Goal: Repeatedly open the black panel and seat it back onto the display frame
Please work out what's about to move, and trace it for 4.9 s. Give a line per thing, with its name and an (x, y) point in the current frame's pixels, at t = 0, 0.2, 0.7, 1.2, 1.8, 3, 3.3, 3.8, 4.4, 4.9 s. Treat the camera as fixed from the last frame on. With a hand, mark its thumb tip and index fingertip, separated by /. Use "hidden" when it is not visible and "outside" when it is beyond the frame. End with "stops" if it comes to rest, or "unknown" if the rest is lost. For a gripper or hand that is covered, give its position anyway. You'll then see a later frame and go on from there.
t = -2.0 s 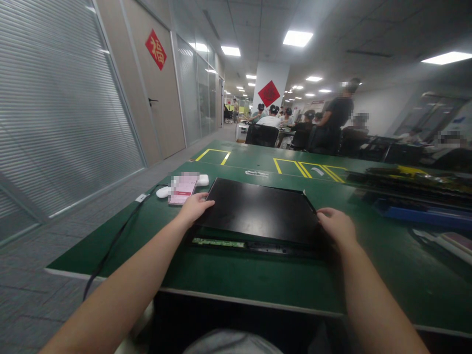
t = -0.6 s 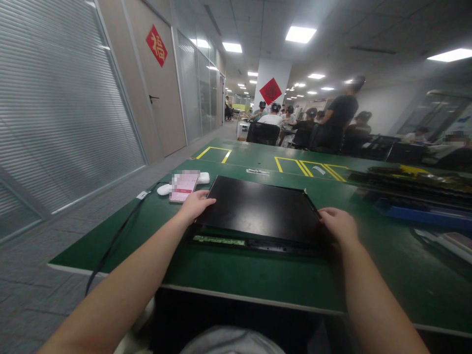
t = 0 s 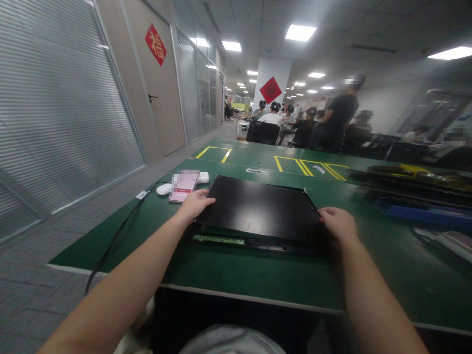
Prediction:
left hand: (218, 200)/(214, 193) (218, 201)/(214, 193) (217, 201)/(214, 193) (217, 201)/(214, 193) (216, 196)/(214, 191) (211, 203)/(212, 207) (212, 204)/(212, 207) (212, 204)/(212, 204) (213, 205)/(212, 204) (221, 228)/(227, 208)
right hand: (322, 213)/(318, 214) (322, 213)/(318, 214) (323, 213)/(319, 213) (323, 214)/(319, 213) (325, 213)/(321, 211) (323, 213)/(320, 212) (323, 213)/(320, 212) (323, 213)/(321, 214) (323, 214)/(321, 215) (308, 217)/(303, 209)

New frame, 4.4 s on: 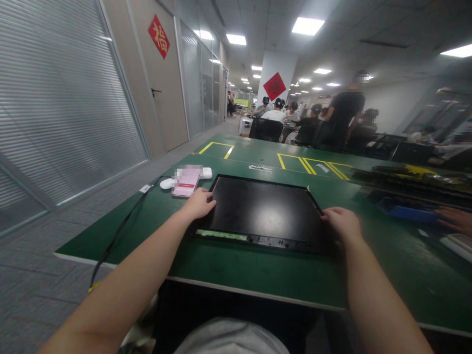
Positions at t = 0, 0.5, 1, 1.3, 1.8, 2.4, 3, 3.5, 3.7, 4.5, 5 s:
black flat panel: (262, 208) (261, 208) (261, 208) (260, 207) (261, 208) (261, 208) (263, 201) (264, 197) (264, 197) (264, 196) (264, 200)
left hand: (216, 201)/(214, 199) (223, 223)/(230, 205) (220, 228)/(233, 210) (213, 229)/(230, 208) (213, 227)/(231, 208) (219, 206)/(217, 194) (216, 197)/(218, 178) (216, 195)/(216, 177) (216, 194)/(217, 179) (215, 195)/(217, 180) (216, 197)/(218, 183)
right hand: (326, 212)/(323, 213) (311, 215)/(305, 208) (309, 217)/(303, 210) (309, 217)/(303, 211) (311, 215)/(305, 213) (320, 215)/(319, 216) (320, 210)/(323, 208) (322, 213)/(323, 205) stops

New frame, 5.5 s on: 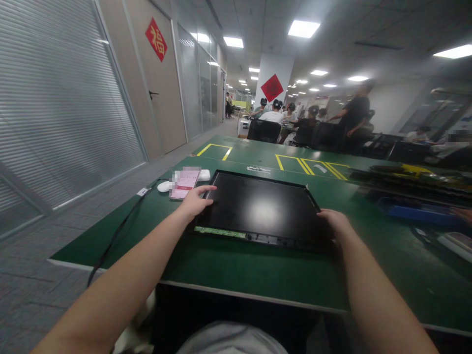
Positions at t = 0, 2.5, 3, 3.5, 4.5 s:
black flat panel: (262, 206) (261, 207) (262, 206) (258, 203) (262, 196)
left hand: (214, 202)/(217, 188) (215, 198)/(214, 187) (214, 196)/(215, 185) (214, 190)/(215, 175) (199, 179)/(205, 167)

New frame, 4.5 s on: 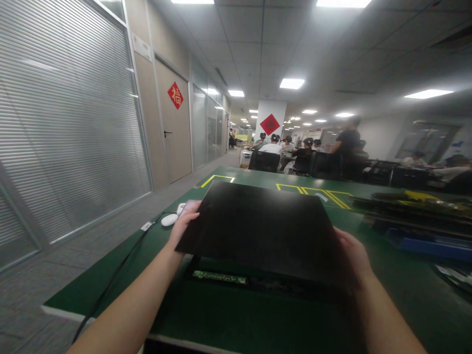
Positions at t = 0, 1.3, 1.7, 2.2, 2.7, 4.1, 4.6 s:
black flat panel: (264, 230) (357, 234) (349, 235) (348, 234) (348, 235) (344, 231) (341, 225)
left hand: (203, 213)/(209, 201) (225, 246)/(224, 235) (225, 246)/(224, 236) (226, 246)/(224, 235) (224, 245)/(222, 233) (224, 245)/(224, 235) (222, 241)/(223, 232)
right hand: (330, 232)/(320, 230) (401, 248)/(404, 241) (386, 246)/(391, 242) (372, 250)/(377, 245) (368, 255)/(374, 251) (358, 245)/(361, 240) (358, 239)/(362, 235)

